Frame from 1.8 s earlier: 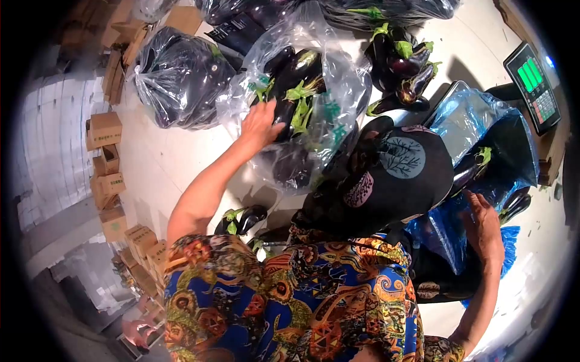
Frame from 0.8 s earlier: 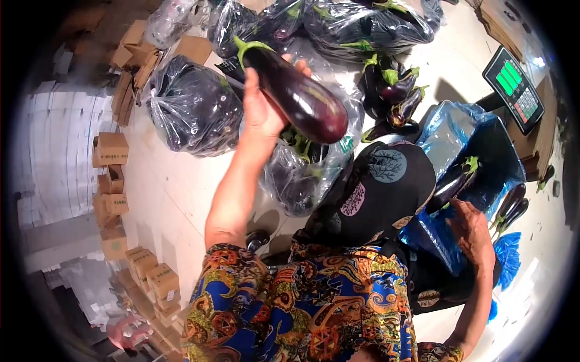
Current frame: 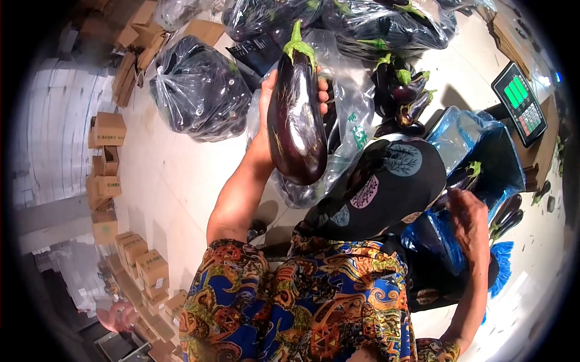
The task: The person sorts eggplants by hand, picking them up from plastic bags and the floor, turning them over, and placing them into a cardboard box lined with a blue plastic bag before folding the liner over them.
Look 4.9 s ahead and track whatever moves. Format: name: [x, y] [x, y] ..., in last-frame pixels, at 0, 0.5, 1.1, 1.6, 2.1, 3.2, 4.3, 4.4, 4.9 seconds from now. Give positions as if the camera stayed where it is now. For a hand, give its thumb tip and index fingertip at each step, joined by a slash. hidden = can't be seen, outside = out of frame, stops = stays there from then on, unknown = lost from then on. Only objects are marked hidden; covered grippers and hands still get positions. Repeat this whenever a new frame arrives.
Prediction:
purple eggplant with brown scratches: [296, 113] [363, 97] [361, 99] [362, 99] [243, 124] [231, 161] stops
glossy dark eggplant: hidden hidden hidden hidden hidden hidden hidden [313, 96] [349, 53]
clear plastic bag with green print: [337, 131] [337, 131] [337, 131] [337, 131] [337, 131] [304, 132] [312, 128] [323, 147] [323, 147]
left hand: [276, 68]/[319, 69] [329, 62]/[360, 63] [349, 82]/[357, 66] [363, 81]/[362, 60] [248, 133]/[237, 107] [303, 205]/[298, 204] [357, 120]/[344, 95] [333, 104]/[316, 93] [329, 85]/[309, 23]
right hand: [451, 206]/[452, 192] [361, 175]/[394, 87] [370, 129]/[374, 99] [400, 110]/[385, 97] [462, 163]/[457, 154] [446, 180]/[444, 172] [446, 184]/[443, 172] [449, 184]/[447, 175] [471, 159]/[459, 148]

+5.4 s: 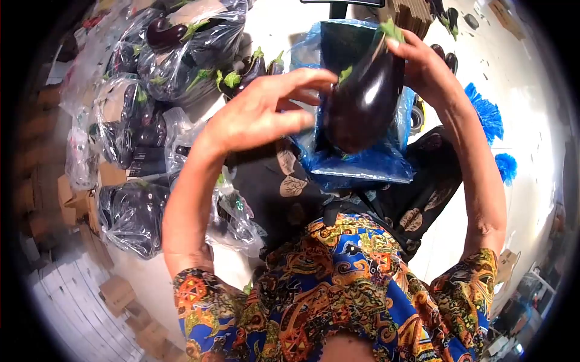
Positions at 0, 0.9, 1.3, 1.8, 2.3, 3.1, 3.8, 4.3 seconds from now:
glossy dark eggplant: [365, 95] [372, 132] [371, 135] [370, 124] [370, 124] [370, 124] [370, 124] hidden
reddish-purple eggplant: [343, 107] [336, 132] [336, 134] [339, 123] [339, 123] [339, 123] hidden hidden
left hand: [309, 125]/[334, 79] [331, 112]/[347, 103] [340, 119]/[354, 102] [329, 115]/[347, 92] [332, 112]/[352, 88] [239, 84]/[245, 71] [227, 247]/[225, 237] [242, 210]/[220, 195]
right hand: [390, 40]/[380, 35] [358, 102]/[369, 86] [369, 108]/[374, 82] [396, 89]/[399, 74] [405, 91]/[408, 76] [380, 92]/[381, 80] [288, 106]/[280, 99] [229, 121]/[213, 117]

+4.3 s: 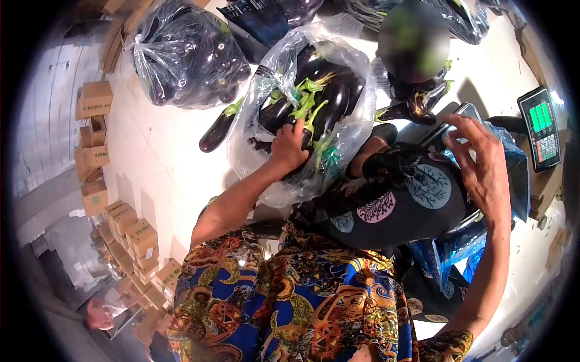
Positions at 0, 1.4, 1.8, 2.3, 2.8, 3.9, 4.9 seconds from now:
long eggplant with a green scar: hidden hidden hidden hidden [312, 65] [324, 31] [561, 172]
dark eggplant with a thin stem: [302, 140] [343, 150] hidden hidden hidden hidden hidden
clear plastic bag with green print: [304, 113] [323, 115] [318, 106] [326, 113] [325, 103] [340, 111] [324, 109]
left hand: [303, 151]/[300, 119] [329, 190]/[336, 187] [356, 145]/[360, 128] [300, 111]/[297, 92] [308, 73]/[294, 56] [287, 21]/[327, 25] unknown
right hand: [452, 143]/[446, 119] [430, 110]/[426, 113] [408, 120]/[405, 125] [433, 115]/[433, 116] [422, 55]/[423, 54] [454, 87]/[449, 85] [504, 245]/[515, 176]

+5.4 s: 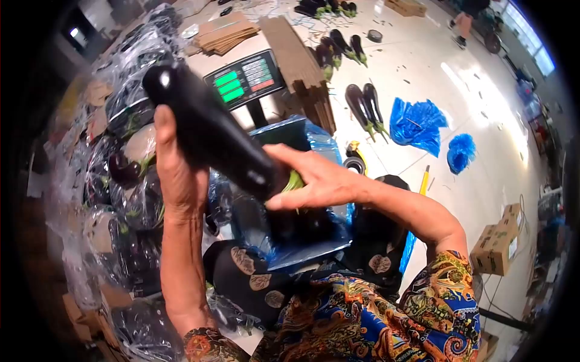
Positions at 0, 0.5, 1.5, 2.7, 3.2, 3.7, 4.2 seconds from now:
long eggplant with a green scar: [217, 134] [380, 111] [368, 98] hidden hidden hidden hidden
clear plastic bag with green print: [205, 285] [205, 285] [205, 285] [205, 285] [193, 294] [176, 300] [190, 275]
left hand: [161, 110]/[190, 90] [272, 132]/[270, 129] [298, 166]/[295, 159] [200, 286]/[197, 285] [189, 315]/[171, 320] [174, 288]/[171, 282] [190, 294]/[178, 297]
right hand: [271, 207]/[260, 155] [386, 140]/[393, 128] [370, 111]/[379, 101] [199, 177]/[199, 166] [186, 238]/[184, 234] [160, 246]/[166, 249] [176, 212]/[178, 207]

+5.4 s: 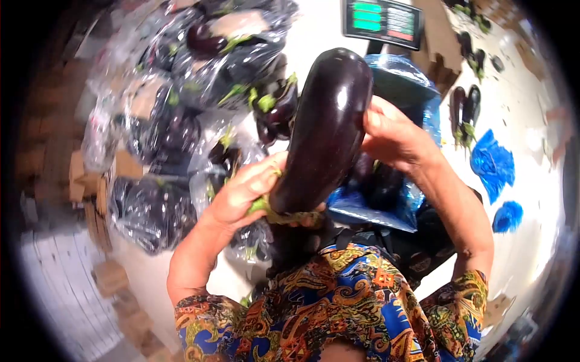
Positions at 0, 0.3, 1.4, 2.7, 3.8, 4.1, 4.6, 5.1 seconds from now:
glossy dark eggplant: [384, 184] [384, 184] [384, 184] [384, 184] [389, 176] [386, 174] stops
plump eggplant with a curved stem: [324, 131] [373, 119] [414, 146] [379, 143] [379, 135] [379, 119] [314, 80] [235, 96]
reddish-purple eggplant: [361, 170] [360, 168] [359, 160] stops
left hand: [268, 168]/[305, 152] [383, 167]/[361, 112] [381, 122]/[381, 104] [358, 128]/[364, 121] [389, 127]/[370, 96] [392, 113]/[378, 86] [303, 63]/[312, 54] [219, 92]/[228, 77]
right hand: [363, 114]/[329, 99] [395, 97]/[366, 95] [423, 111]/[414, 109] [376, 122]/[395, 114] [407, 144]/[405, 110] [408, 149]/[400, 134] [390, 133]/[403, 128] [379, 133]/[392, 129]

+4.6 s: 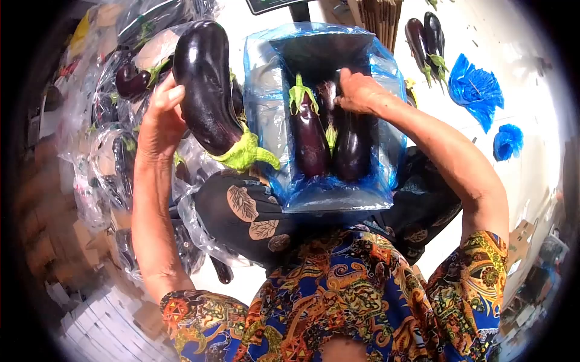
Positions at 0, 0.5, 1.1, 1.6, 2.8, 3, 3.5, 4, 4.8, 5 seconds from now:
glossy dark eggplant: [352, 140] [350, 137] [346, 130] [350, 131] [350, 126] [350, 126] [350, 126] [350, 126] [350, 126] hidden
plump eggplant with a curved stem: [208, 92] [162, 133] [165, 157] [189, 205] hidden hidden hidden hidden hidden hidden
blue plastic liner bag: [324, 122] [324, 122] [324, 122] [324, 122] [329, 120] [328, 120] [327, 136] [329, 149] [324, 146] [329, 151]
left hand: [180, 89]/[202, 63] [145, 140]/[152, 117] [148, 162]/[155, 140] [181, 216]/[182, 192] [257, 67]/[249, 50] [259, 68]/[261, 71] [267, 106]/[276, 98] [268, 153]/[258, 121] [289, 215]/[296, 199] [294, 158]/[294, 156]
right hand: [337, 98]/[352, 87] [326, 102]/[342, 91] [315, 89]/[328, 80] [333, 103]/[345, 71] [371, 60]/[374, 29] [369, 53]/[364, 37] [379, 78]/[382, 72] [393, 139]/[398, 118] [368, 170]/[369, 172] [385, 95]/[369, 91]

